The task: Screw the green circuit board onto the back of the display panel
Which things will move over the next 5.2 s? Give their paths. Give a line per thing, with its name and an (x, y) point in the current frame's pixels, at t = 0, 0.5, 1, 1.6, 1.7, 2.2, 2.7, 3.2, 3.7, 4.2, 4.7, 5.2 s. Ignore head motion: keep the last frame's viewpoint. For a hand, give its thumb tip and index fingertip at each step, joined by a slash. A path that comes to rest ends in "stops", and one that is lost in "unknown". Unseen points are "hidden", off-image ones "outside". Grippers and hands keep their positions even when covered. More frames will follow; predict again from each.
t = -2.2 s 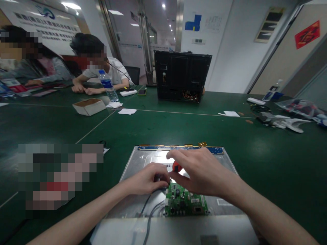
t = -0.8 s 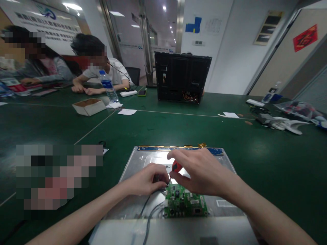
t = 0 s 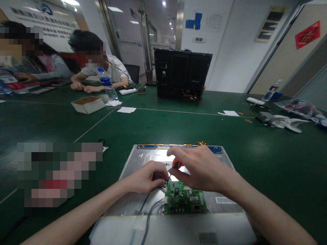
right hand: (172, 169)/(170, 160) (174, 170)/(169, 161) (177, 171)/(170, 162) (176, 169)/(172, 162) (176, 169)/(172, 161) (177, 172)/(172, 164) stops

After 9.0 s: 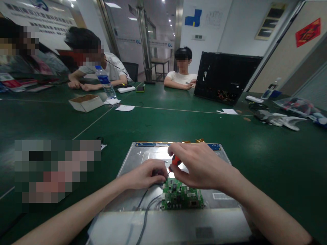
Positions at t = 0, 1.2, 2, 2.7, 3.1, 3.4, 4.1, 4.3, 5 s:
right hand: (176, 165)/(173, 161) (171, 166)/(171, 160) (171, 167)/(170, 160) (174, 166)/(172, 161) (176, 168)/(173, 162) (174, 168)/(174, 162) (174, 167)/(172, 160) (173, 168)/(174, 162) (171, 171)/(173, 161)

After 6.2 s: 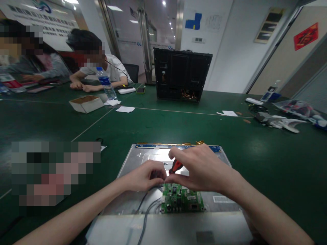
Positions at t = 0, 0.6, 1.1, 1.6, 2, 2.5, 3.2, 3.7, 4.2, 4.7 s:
orange and black screwdriver: (175, 167) (175, 168) (176, 165) (175, 165) (175, 165) (174, 165) (179, 161) (183, 156) (208, 153) (218, 172)
left hand: (164, 183)/(163, 183) (164, 183)/(164, 182) (164, 183)/(164, 182) (165, 182)/(165, 183) (164, 182)/(164, 183) (165, 182)/(164, 182) (164, 182)/(166, 182) (165, 175)/(164, 175) (163, 163)/(163, 163) (161, 165)/(161, 167)
right hand: (170, 175)/(174, 164) (172, 174)/(170, 162) (171, 171)/(172, 163) (168, 168)/(170, 160) (169, 167)/(170, 159) (167, 169)/(169, 160) (171, 166)/(173, 157) (178, 159)/(180, 150) (208, 154)/(214, 152) (221, 174)/(224, 173)

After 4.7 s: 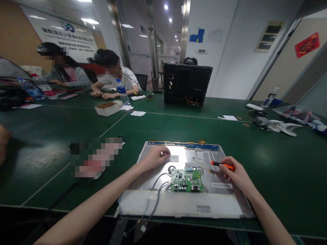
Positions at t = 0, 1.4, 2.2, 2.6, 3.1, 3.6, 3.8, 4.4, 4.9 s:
orange and black screwdriver: (216, 164) (220, 174) (222, 170) (202, 159) (185, 164) (182, 169) (180, 169) (178, 169) (175, 171)
left hand: (170, 156)/(169, 158) (170, 189)/(172, 191) (168, 188)/(172, 192) (168, 189)/(172, 194) (168, 188)/(170, 192) (169, 190)/(171, 192) stops
right hand: (218, 164)/(221, 165) (224, 175)/(225, 172) (226, 170)/(230, 168) (207, 157)/(212, 155) (180, 154)/(184, 152) (177, 164)/(179, 157) (174, 167)/(176, 159) (170, 172)/(172, 161) (173, 178)/(166, 163)

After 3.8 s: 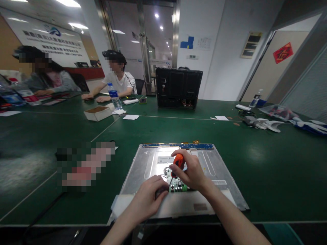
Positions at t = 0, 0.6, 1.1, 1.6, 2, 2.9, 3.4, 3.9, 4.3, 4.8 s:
orange and black screwdriver: (176, 168) (173, 168) (170, 170) (168, 172) (168, 171) (171, 173) stops
right hand: (170, 166)/(171, 158) (166, 171)/(168, 160) (168, 177)/(161, 162) (163, 178)/(162, 170) (168, 175)/(165, 172) (173, 176)/(169, 172) (171, 178)/(169, 172) (172, 178)/(170, 173) (172, 179)/(170, 174) (174, 176)/(167, 169)

